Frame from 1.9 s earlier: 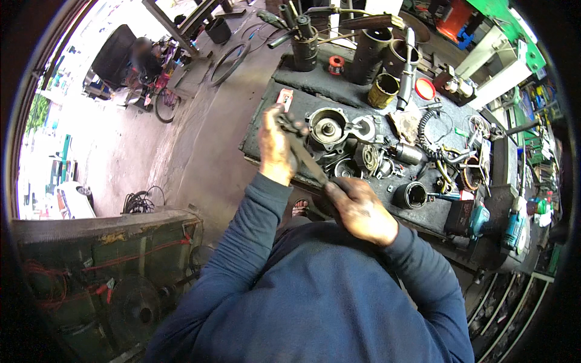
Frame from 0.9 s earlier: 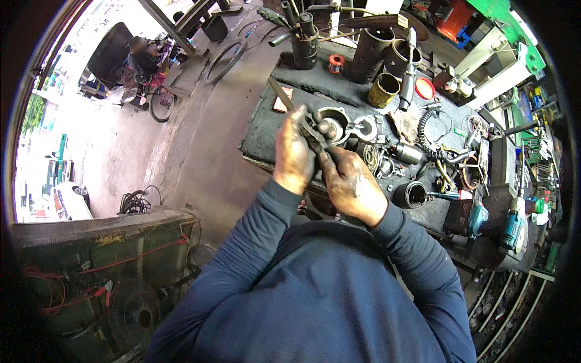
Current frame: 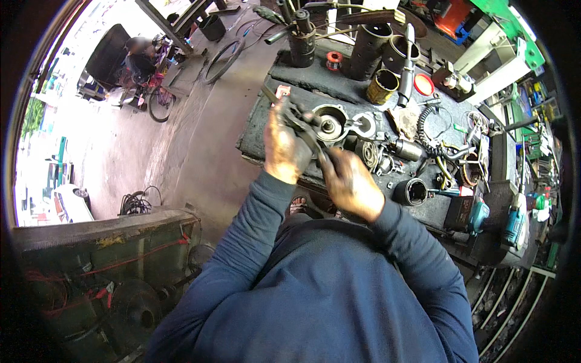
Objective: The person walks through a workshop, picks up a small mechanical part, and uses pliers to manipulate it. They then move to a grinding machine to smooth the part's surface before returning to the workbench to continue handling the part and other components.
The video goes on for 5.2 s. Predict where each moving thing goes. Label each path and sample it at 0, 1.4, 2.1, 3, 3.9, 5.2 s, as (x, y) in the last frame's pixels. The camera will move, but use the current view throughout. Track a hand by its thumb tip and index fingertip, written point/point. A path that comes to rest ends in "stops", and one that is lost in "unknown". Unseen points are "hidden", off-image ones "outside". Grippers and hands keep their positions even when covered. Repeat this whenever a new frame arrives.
flat metal hand file: (296, 124) (319, 163) (305, 139) (290, 140) (307, 137) (336, 141)
round metal brush holder plate: (298, 123) (285, 119) (300, 129) (282, 106) (265, 91) (318, 106)
left hand: (277, 99)/(292, 101) (252, 110)/(285, 98) (277, 107)/(303, 107) (266, 83)/(285, 88) (247, 72)/(265, 78) (309, 101)/(314, 86)
right hand: (321, 159)/(326, 161) (340, 195)/(349, 200) (321, 176)/(327, 179) (297, 167)/(299, 170) (326, 184)/(328, 192) (353, 171)/(343, 151)

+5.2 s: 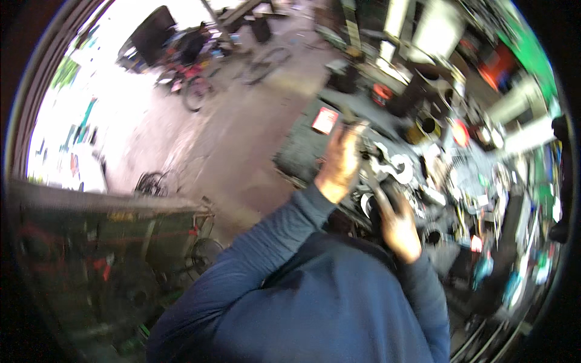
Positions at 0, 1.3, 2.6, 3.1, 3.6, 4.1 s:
flat metal hand file: (370, 178) (332, 171) (360, 173) (470, 233) (473, 187) (465, 176)
round metal brush holder plate: (362, 143) (299, 123) (356, 109) (452, 284) (428, 265) (302, 194)
left hand: (354, 137)/(362, 123) (325, 135)/(314, 112) (364, 113)/(366, 91) (447, 308)/(474, 265) (432, 278)/(441, 248) (288, 177)/(310, 183)
right hand: (380, 210)/(375, 189) (340, 199)/(344, 200) (372, 212)/(377, 217) (462, 262)/(457, 266) (471, 210)/(472, 206) (460, 202)/(467, 197)

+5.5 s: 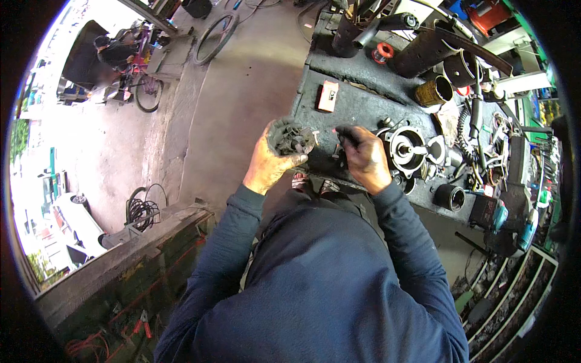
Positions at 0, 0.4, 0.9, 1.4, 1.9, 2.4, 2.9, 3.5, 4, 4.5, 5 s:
round metal brush holder plate: (292, 140) (302, 146) (300, 137) (309, 138) (312, 144) (309, 141) (308, 148) (310, 143) (318, 130) (303, 130) (312, 137)
small carbon brush with copper lead: (335, 132) (325, 155) (317, 155) (321, 155) (322, 162) (318, 159) (313, 169) (319, 156) (320, 142) (317, 151) (316, 153)
left hand: (308, 160)/(295, 122) (312, 173)/(305, 124) (292, 150)/(313, 116) (302, 145)/(318, 110) (303, 153)/(321, 116) (291, 151)/(317, 114) (293, 156)/(320, 120) (302, 139)/(321, 111) (301, 116)/(321, 116) (289, 114)/(311, 113) (301, 117)/(319, 120)
right hand: (344, 138)/(340, 132) (330, 156)/(324, 154) (321, 156)/(317, 155) (327, 155)/(326, 158) (326, 162)/(327, 164) (322, 167)/(325, 163) (321, 176)/(324, 168) (325, 166)/(327, 142) (326, 151)/(331, 147) (327, 157)/(328, 148) (326, 161)/(327, 153)

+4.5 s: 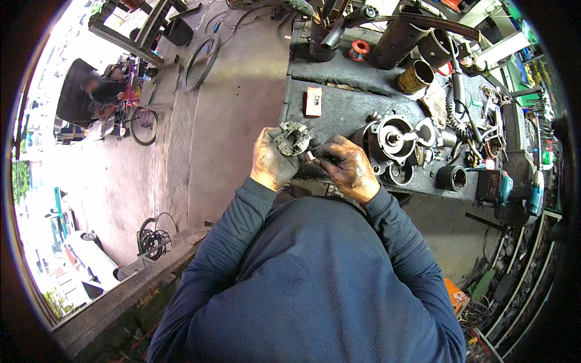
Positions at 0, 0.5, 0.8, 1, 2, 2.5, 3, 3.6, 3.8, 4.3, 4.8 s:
round metal brush holder plate: (293, 139) (303, 144) (303, 145) (303, 145) (305, 145) (307, 147) (311, 148) (296, 147) (301, 152) (301, 156) (305, 157)
small carbon brush with copper lead: (310, 156) (310, 158) (309, 155) (309, 152) (309, 156) (312, 155) (313, 158) (314, 159) (307, 167) (308, 169) (311, 163)
left hand: (278, 125)/(298, 121) (290, 126)/(308, 127) (292, 127)/(311, 130) (293, 127)/(311, 130) (292, 126)/(307, 133) (293, 129)/(310, 136) (295, 134)/(311, 134) (279, 125)/(305, 131) (281, 125)/(309, 131) (282, 126)/(310, 129) (291, 129)/(313, 131)
right hand: (320, 161)/(320, 152) (320, 165)/(320, 156) (319, 163)/(322, 155) (319, 158)/(324, 153) (320, 165)/(322, 157) (321, 163)/(326, 157) (326, 171)/(325, 162) (325, 173)/(325, 164) (319, 177)/(319, 167) (322, 177)/(322, 169) (321, 171)/(324, 163)

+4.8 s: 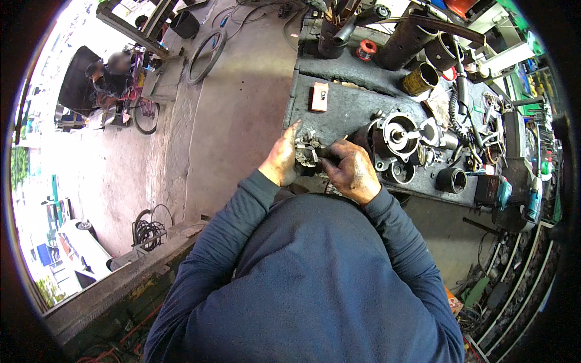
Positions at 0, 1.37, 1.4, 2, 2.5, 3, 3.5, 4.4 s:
round metal brush holder plate: (308, 150) (190, 143) (190, 142) (184, 155) (188, 70) (188, 44) (183, 21) outside
left hand: (296, 121)/(317, 125) (182, 134)/(194, 132) (182, 136)/(192, 133) (185, 145)/(186, 150) (190, 64)/(190, 68) (188, 41)/(189, 43) (180, 19)/(179, 25) outside
right hand: (324, 164)/(327, 157) (245, 135)/(247, 129) (244, 130)/(247, 125) (236, 42)/(240, 41) (298, 34)/(299, 37) outside outside outside

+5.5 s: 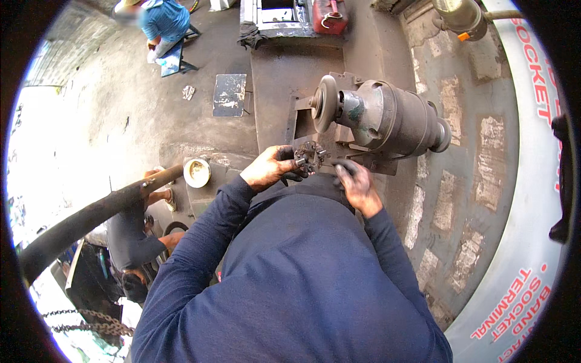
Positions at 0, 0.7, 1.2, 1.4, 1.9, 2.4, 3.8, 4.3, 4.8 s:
round metal brush holder plate: (309, 157) (313, 148) (315, 145) (316, 146) (316, 146) (316, 145) (313, 159) (315, 146) (315, 143)
left hand: (302, 163)/(308, 157) (306, 134)/(309, 140) (302, 142)/(310, 131) (305, 140)/(310, 133) (304, 144)/(312, 131) (304, 144)/(312, 132) (305, 148)/(306, 150) (304, 134)/(306, 139) (307, 129)/(307, 137)
right hand: (338, 169)/(337, 166) (330, 139)/(313, 136) (328, 137)/(312, 130) (330, 137)/(314, 130) (331, 136)/(315, 132) (330, 137)/(315, 133) (329, 156)/(319, 156) (329, 139)/(313, 136) (328, 136)/(312, 129)

